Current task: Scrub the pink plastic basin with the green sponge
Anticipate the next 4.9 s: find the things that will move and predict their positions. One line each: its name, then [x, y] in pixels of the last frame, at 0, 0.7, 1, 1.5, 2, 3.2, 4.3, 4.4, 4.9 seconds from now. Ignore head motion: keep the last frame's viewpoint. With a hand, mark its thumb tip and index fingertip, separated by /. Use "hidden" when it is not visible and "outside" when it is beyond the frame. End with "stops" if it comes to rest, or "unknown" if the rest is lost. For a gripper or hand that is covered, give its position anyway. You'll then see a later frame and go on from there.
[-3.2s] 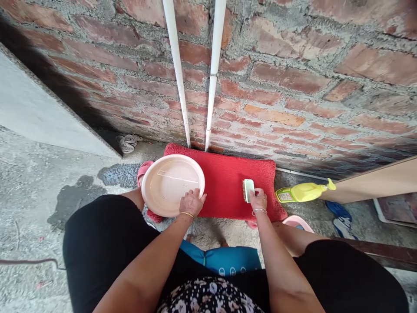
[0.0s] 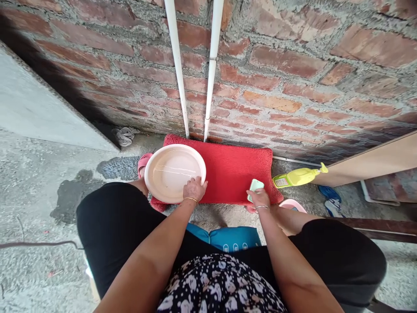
light green scrub brush: hidden [217, 186] [254, 190] [246, 184] [221, 177] [211, 176] [237, 172] [226, 170] [254, 173]

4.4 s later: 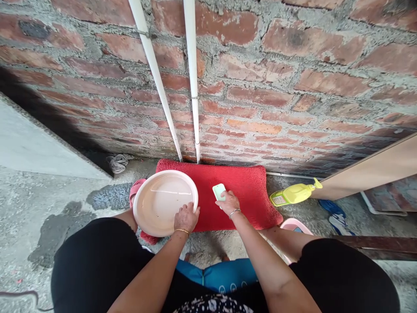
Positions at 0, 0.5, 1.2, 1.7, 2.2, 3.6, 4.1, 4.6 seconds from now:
light green scrub brush: [220, 193] [249, 194] [202, 187] [252, 190] [215, 181] [198, 176] [253, 182] [199, 172]
right hand: [217, 203]/[221, 197] [245, 200]/[250, 198] [201, 197]/[204, 191] [247, 194]/[252, 194] [211, 188]/[216, 185] [197, 185]/[200, 181] [247, 185]/[253, 185] [197, 181]/[200, 176]

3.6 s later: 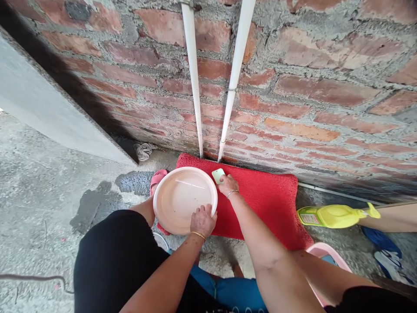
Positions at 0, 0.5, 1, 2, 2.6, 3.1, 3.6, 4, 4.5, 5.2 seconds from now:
light green scrub brush: [219, 177] [282, 193] [221, 173] [256, 187] [247, 194] [246, 208] [247, 209] [255, 211] [238, 203] [285, 220]
right hand: [217, 186]/[220, 181] [273, 195]/[281, 196] [217, 181]/[221, 176] [250, 192]/[256, 189] [243, 200]/[248, 197] [240, 215]/[246, 211] [242, 219]/[248, 213] [250, 219]/[257, 214] [237, 214]/[240, 206] [277, 222]/[281, 222]

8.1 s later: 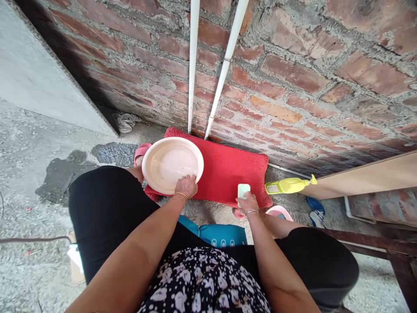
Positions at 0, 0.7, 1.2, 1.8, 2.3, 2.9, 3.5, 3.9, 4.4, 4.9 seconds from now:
light green scrub brush: hidden [255, 196] [204, 187] [250, 191] [221, 178] [228, 182] [241, 183] [240, 185] [205, 192] [214, 197]

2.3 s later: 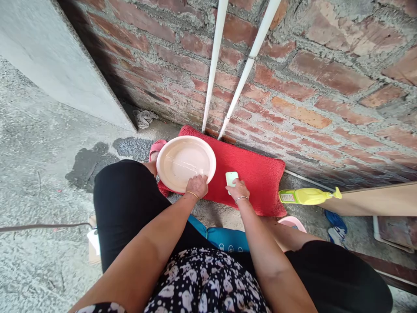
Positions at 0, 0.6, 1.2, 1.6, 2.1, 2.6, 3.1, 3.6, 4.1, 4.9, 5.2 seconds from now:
light green scrub brush: [232, 181] [240, 186] [253, 187] [252, 190] [215, 193] [224, 199] [214, 202] [223, 193] [257, 200] [230, 182] [269, 196]
right hand: [227, 187]/[233, 184] [234, 189]/[239, 189] [246, 190]/[252, 190] [245, 192]/[250, 193] [213, 204]/[217, 196] [226, 210]/[228, 203] [221, 209]/[218, 203] [223, 204]/[226, 197] [252, 206]/[258, 204] [226, 189]/[232, 183] [260, 197]/[268, 198]

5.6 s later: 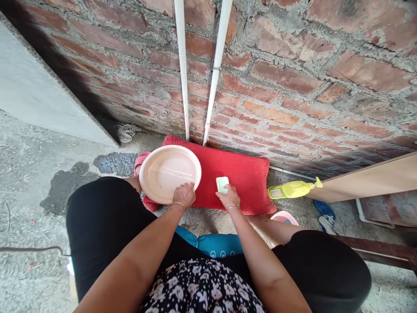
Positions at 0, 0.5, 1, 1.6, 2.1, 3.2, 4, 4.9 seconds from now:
light green scrub brush: [223, 185] [243, 190] [239, 184] [240, 183] hidden [236, 192] [253, 201] [247, 199]
right hand: [218, 193]/[225, 188] [237, 194]/[244, 192] [232, 188]/[239, 187] [233, 188]/[241, 186] unknown

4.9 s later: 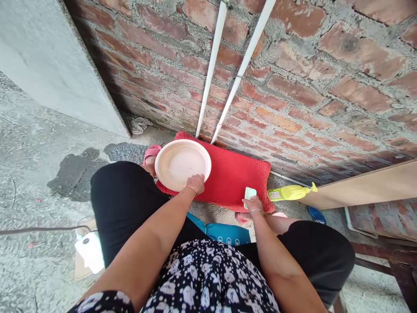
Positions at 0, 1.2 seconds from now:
light green scrub brush: [250, 196] [222, 182]
right hand: [242, 199]/[249, 198] [216, 189]/[223, 185]

